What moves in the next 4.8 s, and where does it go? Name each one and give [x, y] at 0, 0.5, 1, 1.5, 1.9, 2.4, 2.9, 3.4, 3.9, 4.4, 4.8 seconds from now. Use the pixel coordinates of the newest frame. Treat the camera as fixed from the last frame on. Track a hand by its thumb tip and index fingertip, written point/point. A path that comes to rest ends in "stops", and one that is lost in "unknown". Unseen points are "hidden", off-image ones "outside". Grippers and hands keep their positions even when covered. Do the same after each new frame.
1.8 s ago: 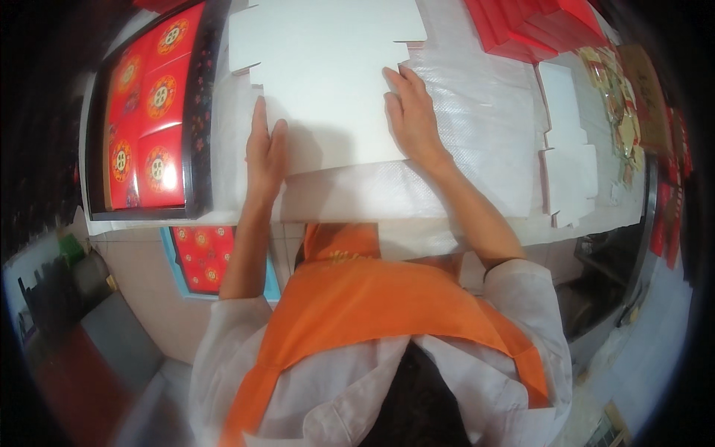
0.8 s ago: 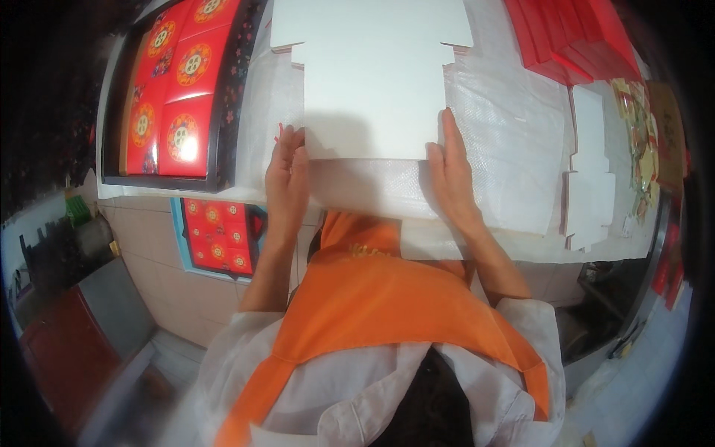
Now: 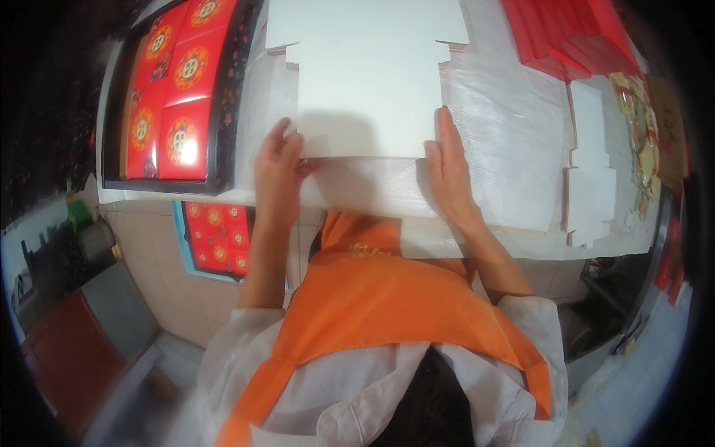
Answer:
bunch of flat white-and-red cardboard box blanks: [366, 59] [368, 59] [368, 59] [365, 57] [362, 62] [366, 55] [366, 52] [371, 46] [378, 40] [432, 85] [394, 98]
left hand: [298, 134]/[300, 122] [315, 136]/[307, 120] [370, 160]/[377, 148] [376, 145]/[373, 139] [376, 142]/[377, 138] [371, 110]/[375, 80] [376, 102]/[384, 81] [339, 141]/[344, 124] [320, 142]/[311, 115] [291, 67]/[310, 47] [313, 141]/[333, 120]
right hand: [429, 148]/[441, 114] [420, 158]/[418, 150] [414, 153]/[416, 147] [402, 110]/[396, 95] [387, 104]/[376, 67] [384, 102]/[375, 63] [386, 97]/[378, 57] [379, 122]/[379, 98] [410, 130]/[414, 122] [543, 163]/[551, 168] [515, 136]/[516, 131]

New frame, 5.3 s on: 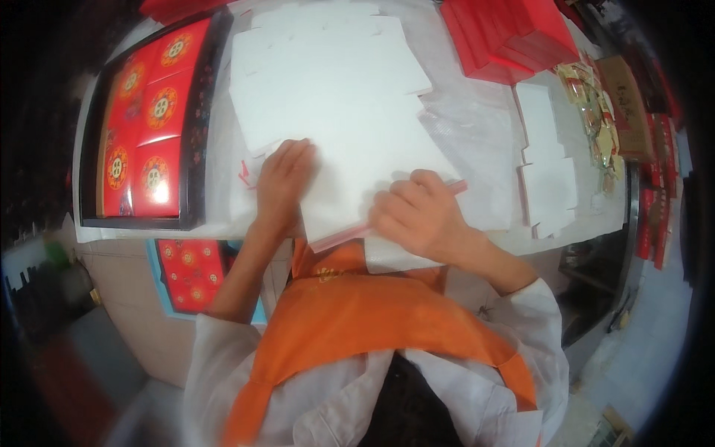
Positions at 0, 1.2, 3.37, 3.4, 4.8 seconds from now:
bunch of flat white-and-red cardboard box blanks: [341, 121] [323, 103] [347, 153] [347, 146] [339, 104]
left hand: [301, 177]/[311, 146] [313, 145]/[285, 119] [261, 171]/[247, 139] [252, 165]/[242, 135] [315, 169]/[315, 153]
right hand: [388, 218]/[384, 212] [382, 120]/[387, 90] [431, 163]/[420, 143] [436, 158]/[425, 137] [344, 159]/[347, 144]

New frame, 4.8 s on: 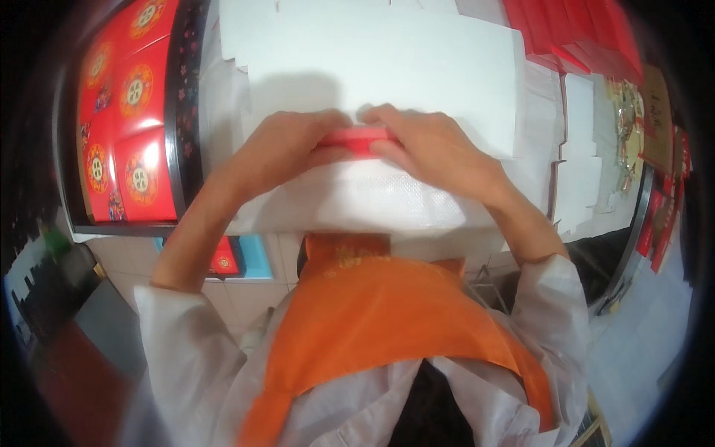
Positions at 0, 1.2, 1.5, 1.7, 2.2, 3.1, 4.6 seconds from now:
bunch of flat white-and-red cardboard box blanks: [374, 73] [379, 81] [376, 77] [375, 75] [375, 71] [387, 66] [363, 99]
left hand: [340, 153]/[339, 131] [336, 181]/[347, 168] [339, 170]/[341, 164] [341, 168]/[341, 162] [334, 140]/[340, 123] [349, 167]/[347, 159] [306, 211]/[300, 197]
right hand: [378, 146]/[382, 125] [388, 173]/[386, 156] [384, 168]/[388, 155] [372, 150]/[369, 137] [352, 107]/[337, 69] [412, 87]/[413, 46] [413, 152]/[418, 145]

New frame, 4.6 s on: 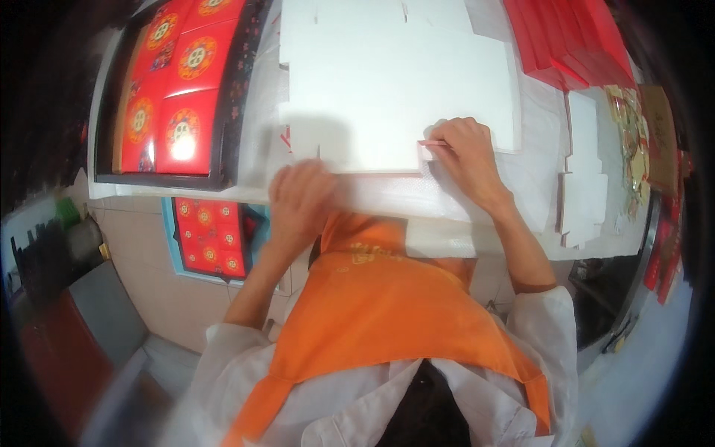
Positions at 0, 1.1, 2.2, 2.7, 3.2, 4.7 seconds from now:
bunch of flat white-and-red cardboard box blanks: [393, 95] [406, 100] [384, 79] [385, 89] [379, 80] [388, 84]
left hand: [331, 192]/[330, 171] [341, 158]/[338, 152] [339, 129]/[356, 109] [359, 160]/[374, 141] [377, 139]/[373, 118] [409, 162]/[402, 153]
right hand: [433, 146]/[437, 140] [461, 147]/[463, 142] [554, 78]/[551, 60] [440, 164]/[434, 148] [436, 138]/[437, 122] [427, 163]/[435, 160]

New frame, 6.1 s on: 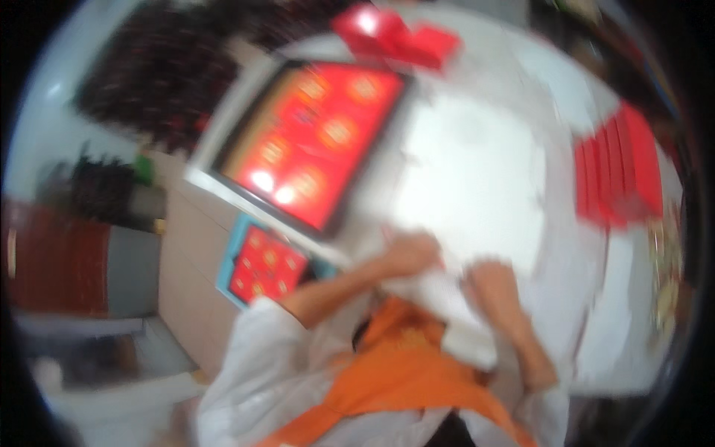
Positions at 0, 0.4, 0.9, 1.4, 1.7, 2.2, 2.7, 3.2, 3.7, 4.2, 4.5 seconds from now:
bunch of flat white-and-red cardboard box blanks: [469, 196] [477, 207] [475, 213] [470, 217] [470, 223] [468, 212] [481, 210] [479, 223] [479, 225] [483, 225] [484, 218]
left hand: [436, 267]/[429, 263] [441, 271]/[431, 265] [444, 273]/[440, 263] [441, 268]/[437, 263] [333, 296]/[328, 289] [267, 306]/[261, 299] [293, 297]/[290, 292] [387, 283]/[386, 261] [423, 274]/[437, 267] [430, 280]/[439, 272] [437, 271]/[440, 264]
right hand: [467, 289]/[475, 282] [452, 283]/[457, 276] [449, 274]/[453, 269] [443, 272]/[452, 266] [448, 271]/[460, 267] [440, 277]/[453, 277] [443, 276]/[455, 274] [458, 290]/[467, 287] [469, 292]/[473, 285] [477, 289]/[480, 275] [477, 273]/[487, 267]

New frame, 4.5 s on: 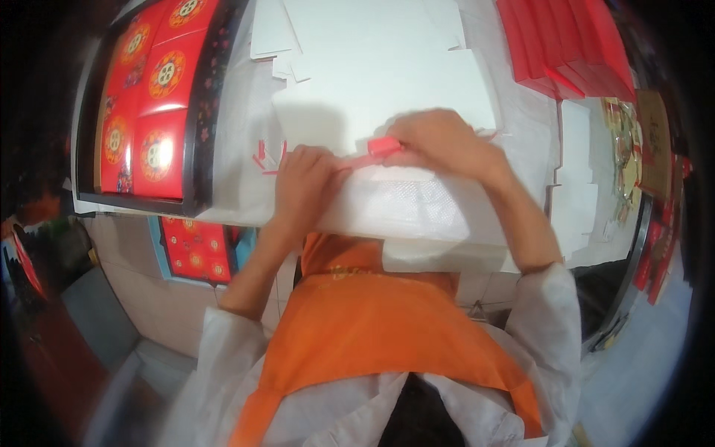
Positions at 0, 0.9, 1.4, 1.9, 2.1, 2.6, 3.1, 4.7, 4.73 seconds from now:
bunch of flat white-and-red cardboard box blanks: [380, 84] [401, 46] [355, 85] [350, 93] [347, 87] [353, 100] [354, 99] [357, 74] [361, 75]
left hand: [339, 173]/[338, 164] [366, 106]/[367, 94] [394, 180]/[394, 173] [370, 158]/[374, 143] [380, 144]/[386, 120] [372, 192]/[390, 176] [378, 187]/[388, 175] [388, 145]/[394, 126] [387, 155]/[393, 136]
right hand: [393, 160]/[404, 148] [527, 139]/[520, 131] [440, 193]/[430, 167] [417, 160]/[413, 135] [411, 145]/[406, 120] [414, 181]/[413, 168] [419, 182]/[426, 173] [450, 111]/[444, 84] [470, 114]/[464, 89]

